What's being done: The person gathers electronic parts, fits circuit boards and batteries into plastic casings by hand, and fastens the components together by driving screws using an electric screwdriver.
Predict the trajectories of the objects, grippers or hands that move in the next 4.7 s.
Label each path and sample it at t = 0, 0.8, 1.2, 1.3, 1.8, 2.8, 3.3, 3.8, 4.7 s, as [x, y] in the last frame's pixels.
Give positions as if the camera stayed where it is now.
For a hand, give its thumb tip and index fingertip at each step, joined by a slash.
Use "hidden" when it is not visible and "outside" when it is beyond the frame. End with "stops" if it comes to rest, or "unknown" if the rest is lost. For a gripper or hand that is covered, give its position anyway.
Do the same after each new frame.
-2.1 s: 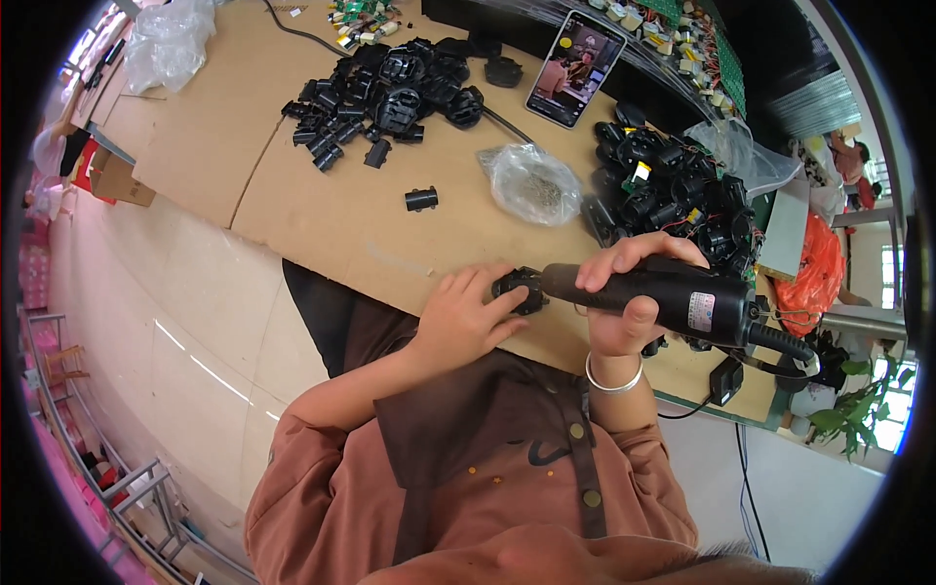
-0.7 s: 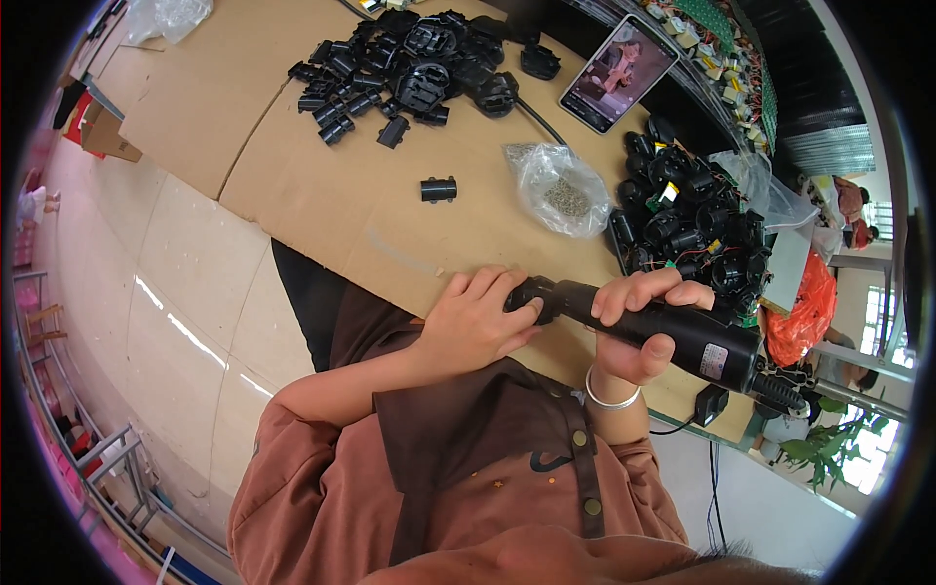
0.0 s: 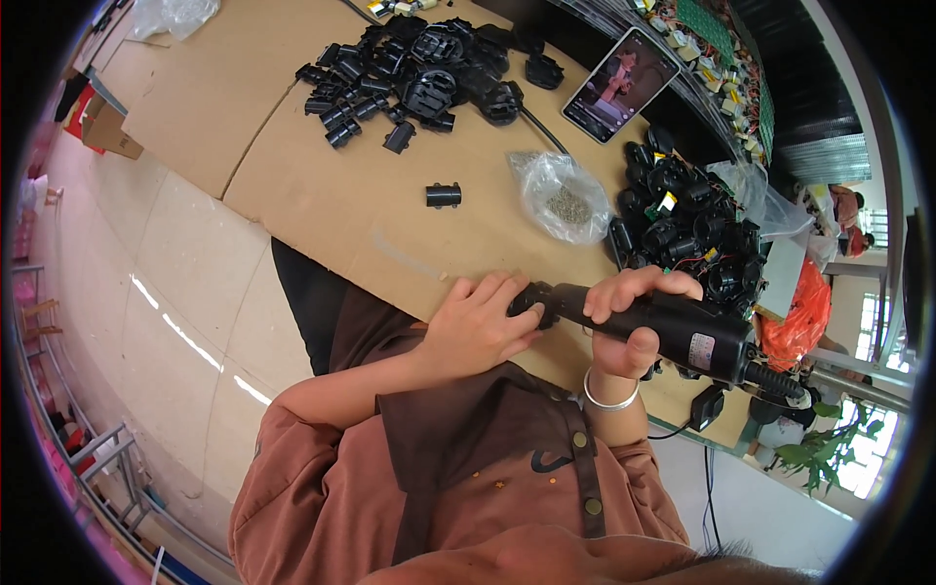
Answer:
black electric screwdriver: [661, 326] [658, 322] [668, 332] [695, 350] [698, 365] [712, 399] [705, 411] [695, 410] [645, 358]
round black plastic casing: [532, 304] [531, 303] [535, 310] [535, 311] [551, 320] [551, 320] hidden hidden [529, 302]
left hand: [534, 335]/[536, 311] [536, 334]/[537, 309] [533, 332]/[533, 306] [533, 330]/[535, 305] [550, 211]/[550, 203] [573, 293]/[575, 299] [567, 298]/[569, 313] [556, 297]/[568, 307] [525, 328]/[544, 291]
right hand: [644, 343]/[673, 263] [637, 330]/[652, 285] [665, 346]/[691, 285] [707, 367]/[734, 296] [715, 376]/[739, 307] [733, 439]/[771, 374] [724, 462]/[764, 390] [718, 460]/[763, 388] [651, 377]/[685, 303]

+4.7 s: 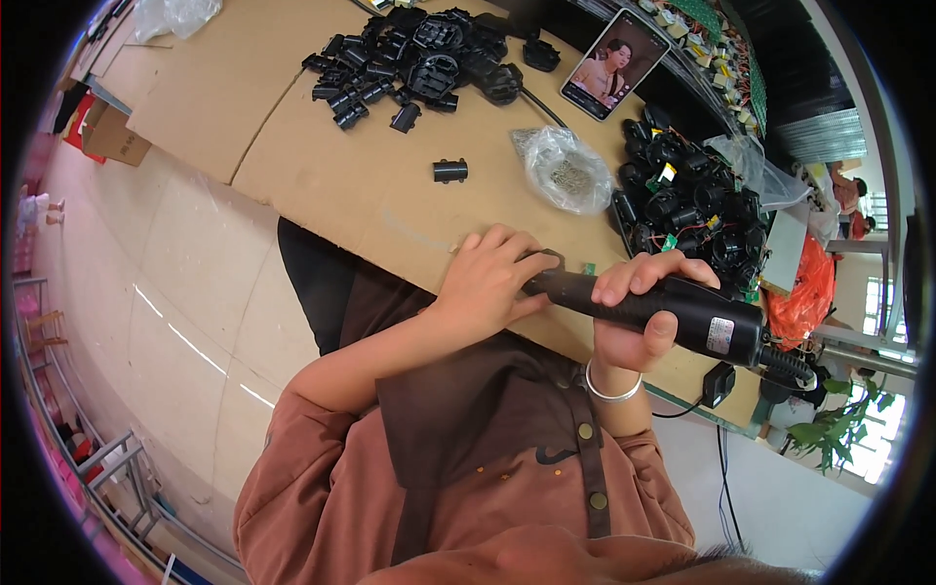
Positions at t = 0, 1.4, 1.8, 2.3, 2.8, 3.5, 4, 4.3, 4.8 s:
black electric screwdriver: [658, 310] [638, 313] [715, 321] [705, 311] [709, 319] [710, 321] [713, 320] [702, 324] [689, 340]
left hand: [535, 301]/[552, 263] [532, 303]/[550, 263] [547, 303]/[548, 262] [540, 276]/[535, 247] [529, 285]/[531, 249] [517, 279]/[526, 250] [546, 280]/[539, 254] [557, 292]/[555, 263] [559, 291]/[558, 254]
right hand: [666, 326]/[693, 256] [614, 328]/[636, 276] [735, 343]/[750, 276] [710, 325]/[724, 275] [709, 336]/[717, 282] [706, 346]/[717, 288] [742, 377]/[751, 279] [737, 381]/[745, 284] [715, 414]/[752, 321]

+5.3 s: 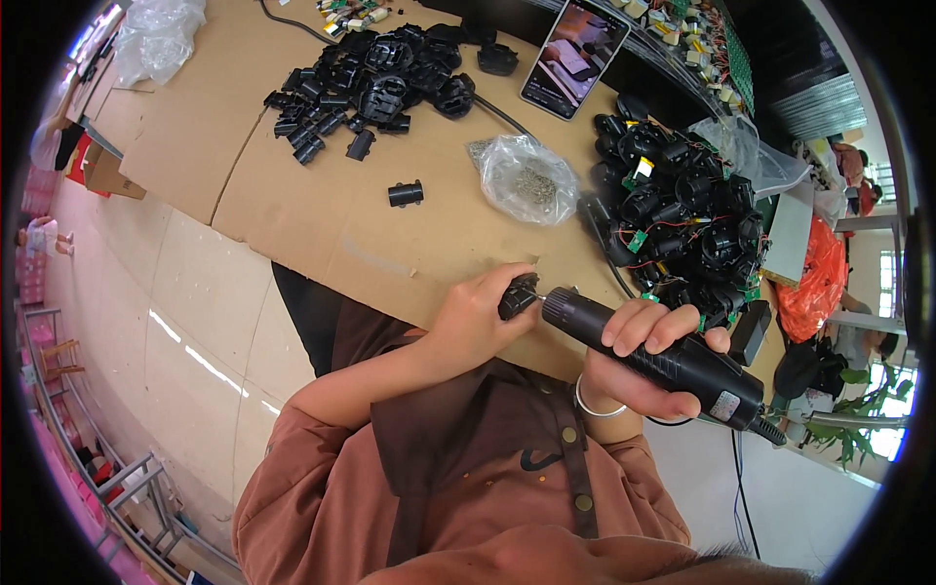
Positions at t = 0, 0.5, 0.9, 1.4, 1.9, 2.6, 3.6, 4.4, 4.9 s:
black electric screwdriver: [655, 354] [648, 356] [654, 355] [667, 359] [657, 364] [653, 355] [705, 392] [694, 392] [704, 369]
round black plastic casing: [518, 295] [516, 298] [519, 297] [526, 307] [523, 302] [522, 304] [546, 268] hidden hidden
left hand: [538, 307]/[530, 267] [537, 310]/[529, 273] [538, 312]/[530, 272] [541, 324]/[540, 282] [539, 317]/[535, 279] [540, 317]/[532, 281] [569, 288]/[565, 245] [758, 239]/[757, 203] [825, 138]/[817, 116]
right hand: [690, 430]/[722, 330] [674, 433]/[688, 342] [681, 435]/[692, 337] [720, 442]/[732, 326] [685, 431]/[709, 346] [685, 407]/[683, 338] [724, 418]/[733, 357] [711, 406]/[724, 356] [737, 386]/[739, 341]

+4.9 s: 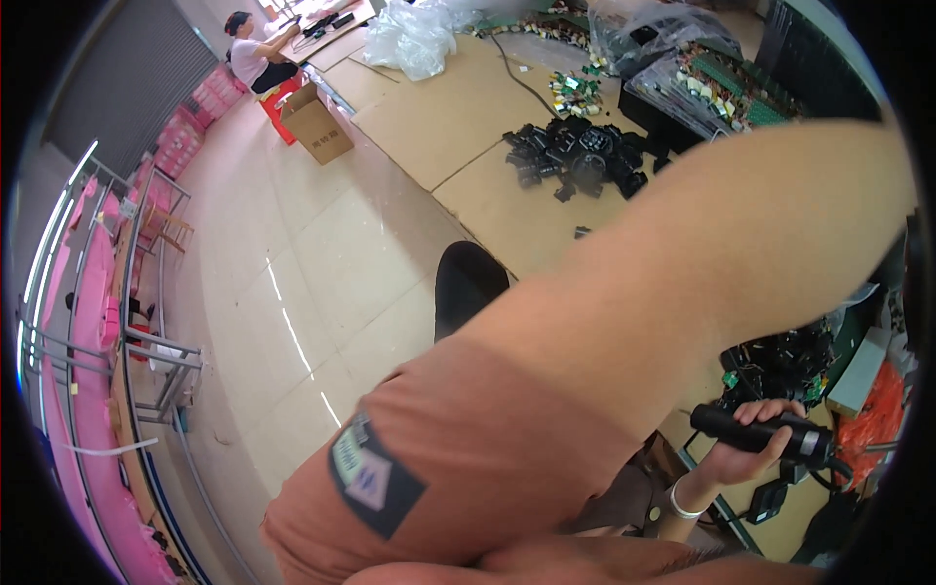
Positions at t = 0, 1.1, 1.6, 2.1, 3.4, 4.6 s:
round black plastic casing: hidden [634, 316] [617, 370] [615, 358] stops
green circuit board with wired battery: hidden hidden hidden [569, 102] [657, 308] [659, 375]
left hand: [896, 258]/[891, 238] [624, 336]/[636, 294] [605, 342]/[611, 316] [567, 118]/[573, 115] [651, 279]/[660, 279] [602, 387]/[625, 343]
right hand: [785, 435]/[793, 404] [733, 414]/[726, 423] [627, 379]/[636, 357] [647, 349]/[652, 341] [659, 340]/[661, 316] [620, 378]/[630, 364]

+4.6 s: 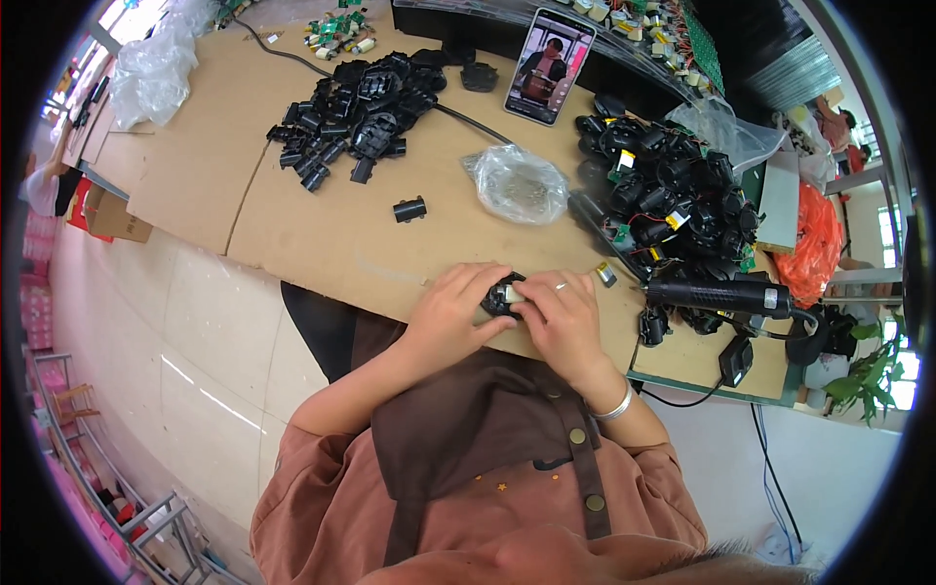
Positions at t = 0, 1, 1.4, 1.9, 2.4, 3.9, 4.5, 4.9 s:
small curved black plastic cover: [409, 209] [409, 209] [409, 209] [468, 235] [534, 295] [508, 360] [504, 293] [502, 293]
left hand: [508, 323]/[508, 269] [498, 298]/[494, 279] [460, 260]/[454, 237] [461, 257]/[447, 243] [515, 326]/[525, 316] [503, 357]/[506, 342] [502, 325]/[497, 269] [500, 323]/[495, 278]
right hand: [522, 306]/[525, 289] [528, 321]/[523, 304] [541, 307]/[530, 286] [531, 290]/[528, 267] [539, 313]/[535, 281] [524, 370]/[518, 345] [520, 304]/[523, 287] [518, 306]/[515, 295]

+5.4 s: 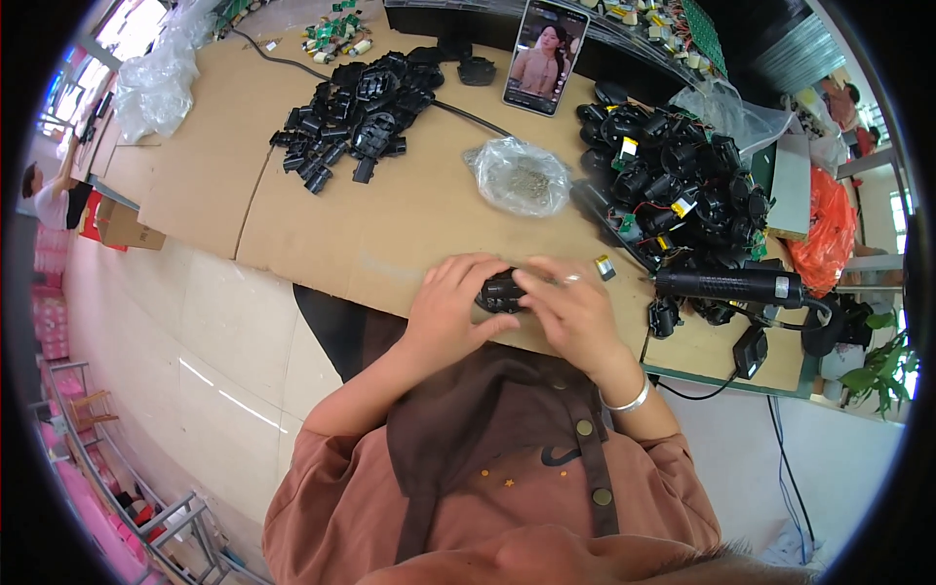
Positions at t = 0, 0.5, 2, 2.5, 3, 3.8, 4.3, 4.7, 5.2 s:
black electric screwdriver: [728, 285] [731, 278] [723, 336] [708, 341] [704, 347] [710, 344] [722, 328] [725, 313] [676, 276]
left hand: [510, 311]/[501, 268] [505, 261]/[500, 240] [554, 297]/[553, 291] [549, 303]/[553, 303] [552, 310]/[553, 309] unknown
right hand: [536, 300]/[534, 281] [711, 297]/[747, 293] [768, 372]/[781, 280] [752, 379]/[768, 284] [740, 384]/[756, 291] [728, 366]/[746, 291] [724, 347]/[743, 282] [737, 333]/[750, 264] [691, 293]/[712, 195]

